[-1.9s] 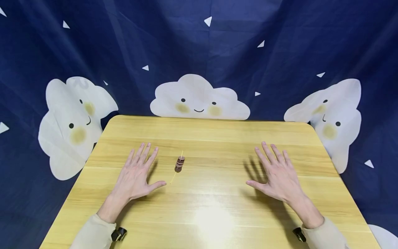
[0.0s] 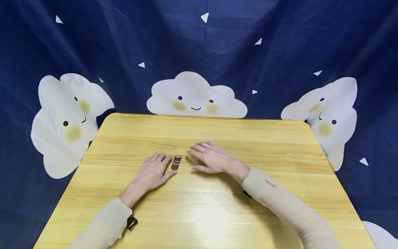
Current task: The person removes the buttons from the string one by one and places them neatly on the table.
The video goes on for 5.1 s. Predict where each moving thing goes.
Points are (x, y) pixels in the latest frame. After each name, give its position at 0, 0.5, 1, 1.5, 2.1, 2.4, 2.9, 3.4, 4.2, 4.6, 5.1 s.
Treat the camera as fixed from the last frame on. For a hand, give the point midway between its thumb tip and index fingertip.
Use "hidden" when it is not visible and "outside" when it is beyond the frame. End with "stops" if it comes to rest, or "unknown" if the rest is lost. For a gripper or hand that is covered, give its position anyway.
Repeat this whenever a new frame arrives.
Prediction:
yellow string with stacked buttons: (176, 163) (177, 162) (178, 162) (179, 162) (179, 162) (180, 162) (182, 162) stops
pink button: (178, 156) (179, 157) (181, 158) (183, 159) (185, 160) (186, 161) (188, 162) stops
left hand: (172, 165) (174, 165) (176, 164) (177, 164) (179, 164) (182, 163) (184, 163) (187, 163) stops

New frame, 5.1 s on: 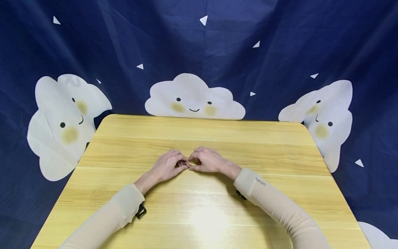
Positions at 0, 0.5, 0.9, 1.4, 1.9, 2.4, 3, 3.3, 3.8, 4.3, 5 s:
pink button: (188, 164) (188, 164) (188, 164) (189, 164) (191, 164) (193, 164) (196, 164) (197, 164) (199, 163) (207, 159) (222, 149)
right hand: (188, 166) (189, 167) (188, 168) (189, 167) (191, 167) (192, 167) (195, 167) (197, 167) (199, 166) (208, 161) (222, 151)

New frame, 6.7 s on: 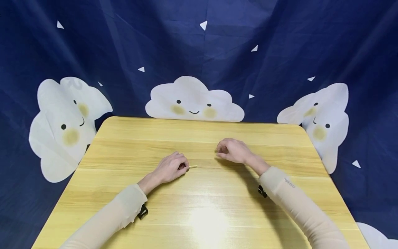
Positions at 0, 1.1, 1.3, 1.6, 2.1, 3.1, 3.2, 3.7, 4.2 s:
dark brown button: hidden hidden hidden (187, 167) (189, 167) (190, 168) (190, 168) (191, 168) (196, 167)
right hand: (216, 154) (193, 168) (193, 168) (194, 167) (197, 168) (192, 170) (191, 171) (192, 171) (196, 170)

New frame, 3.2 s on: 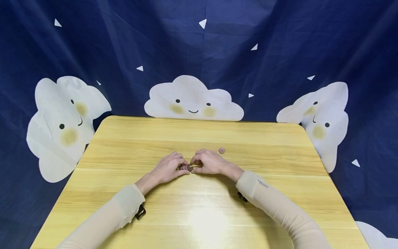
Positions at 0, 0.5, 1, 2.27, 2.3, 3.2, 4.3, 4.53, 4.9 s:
dark brown button: (190, 167) (190, 168) (195, 166) (196, 167) (196, 167) (200, 167) (209, 165) (213, 165) (221, 161)
right hand: (191, 170) (191, 171) (195, 169) (197, 170) (197, 170) (200, 170) (209, 168) (214, 167) (221, 164)

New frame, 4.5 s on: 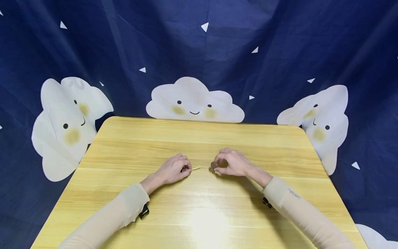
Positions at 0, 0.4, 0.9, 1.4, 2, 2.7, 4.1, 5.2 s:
dark brown button: (214, 165) (222, 162) (229, 155) (229, 152) (229, 152) (229, 152) hidden (229, 152)
right hand: (214, 168) (222, 165) (229, 159) (230, 156) (229, 154) (229, 155) (219, 157) (199, 171)

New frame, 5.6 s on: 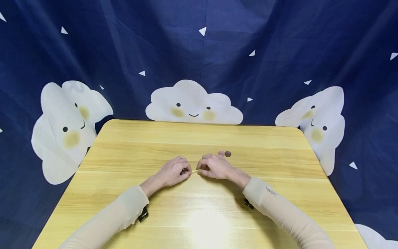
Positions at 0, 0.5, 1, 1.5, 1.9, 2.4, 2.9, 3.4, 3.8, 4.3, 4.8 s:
pink button: hidden hidden (187, 176) (188, 176) (189, 177) (189, 177) (189, 177) (192, 177) (196, 177) stops
right hand: (197, 172) (197, 175) (197, 178) (199, 177) (197, 177) (190, 177) (189, 178) (192, 179) (196, 179) stops

